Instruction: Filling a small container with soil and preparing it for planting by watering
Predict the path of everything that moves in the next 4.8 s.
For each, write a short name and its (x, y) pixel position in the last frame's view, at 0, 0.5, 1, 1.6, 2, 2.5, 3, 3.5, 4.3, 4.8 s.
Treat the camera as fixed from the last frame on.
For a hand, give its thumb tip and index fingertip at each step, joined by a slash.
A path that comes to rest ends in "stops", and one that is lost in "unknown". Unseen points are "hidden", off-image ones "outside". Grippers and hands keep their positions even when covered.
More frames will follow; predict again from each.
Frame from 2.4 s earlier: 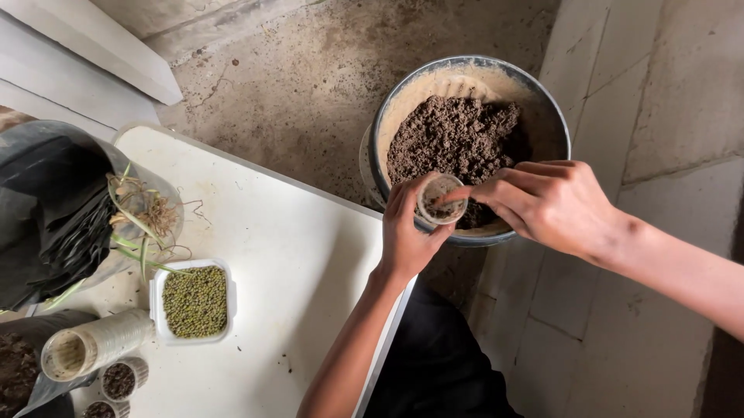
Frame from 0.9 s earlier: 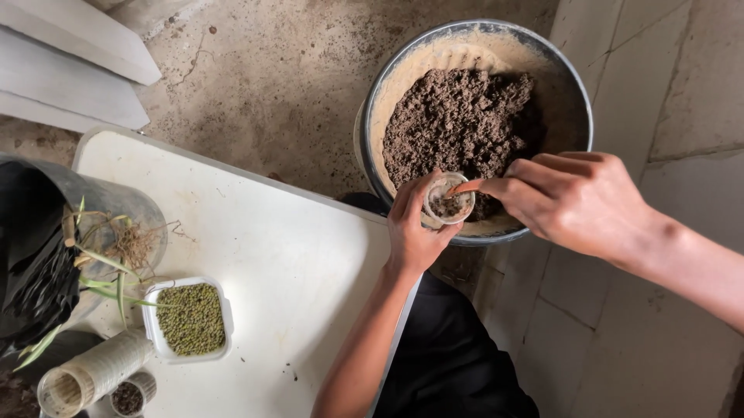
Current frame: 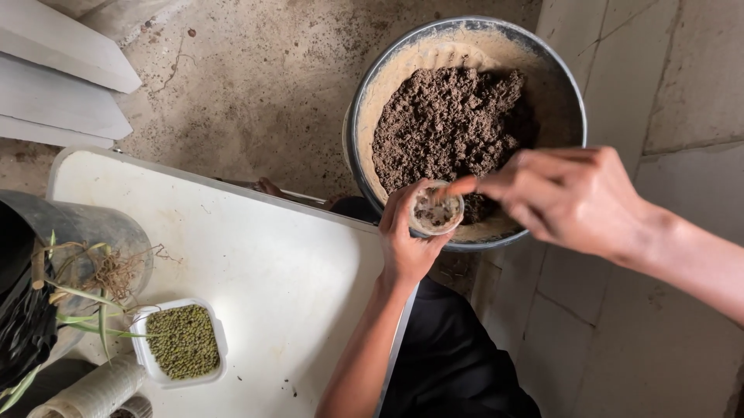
small orange plastic spoon: (462, 187) (477, 191) (471, 209) (500, 146) (469, 188) (460, 211) (452, 218) (457, 229) (449, 224) (438, 237)
left hand: (459, 216)/(423, 182) (460, 214)/(422, 177) (460, 214)/(424, 178) (459, 214)/(425, 180) (461, 217)/(424, 181) (454, 217)/(424, 187) (458, 222)/(435, 189) (465, 220)/(436, 193) (458, 218)/(426, 193) (457, 224)/(424, 198)
right hand: (524, 172)/(483, 191) (504, 188)/(483, 186) (477, 206)/(468, 212) (543, 134)/(521, 137) (509, 182)/(481, 179) (485, 214)/(464, 207) (484, 223)/(481, 218) (469, 246)/(484, 235) (464, 236)/(483, 235) (458, 244)/(453, 241)

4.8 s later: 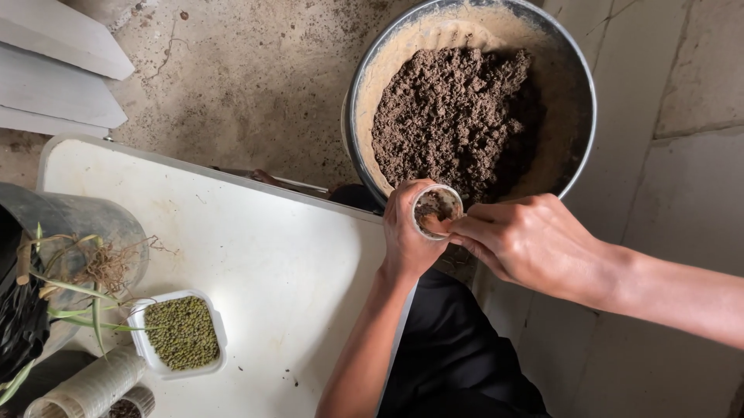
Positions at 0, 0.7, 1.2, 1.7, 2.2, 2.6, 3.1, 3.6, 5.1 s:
small clear plastic cup: (437, 212) (429, 208) (411, 205) (416, 206) (415, 207) (416, 208) (420, 206) (427, 213) (431, 212)
small orange plastic spoon: (441, 226) (454, 212) (479, 168) (468, 187) (456, 195) (471, 195) (489, 143) (431, 196) (449, 223)
left hand: (460, 213)/(425, 186) (456, 209)/(419, 182) (439, 204)/(399, 179) (443, 202)/(407, 180) (444, 204)/(407, 180) (444, 206)/(407, 181) (448, 207)/(410, 181) (449, 210)/(414, 185) (453, 208)/(415, 189)
right hand: (461, 234)/(456, 231) (495, 205)/(477, 219) (506, 174)/(499, 167) (500, 190)/(476, 189) (491, 193)/(463, 190) (486, 185)/(478, 186) (530, 136)/(496, 132) (477, 196)/(450, 191) (470, 246)/(459, 202)

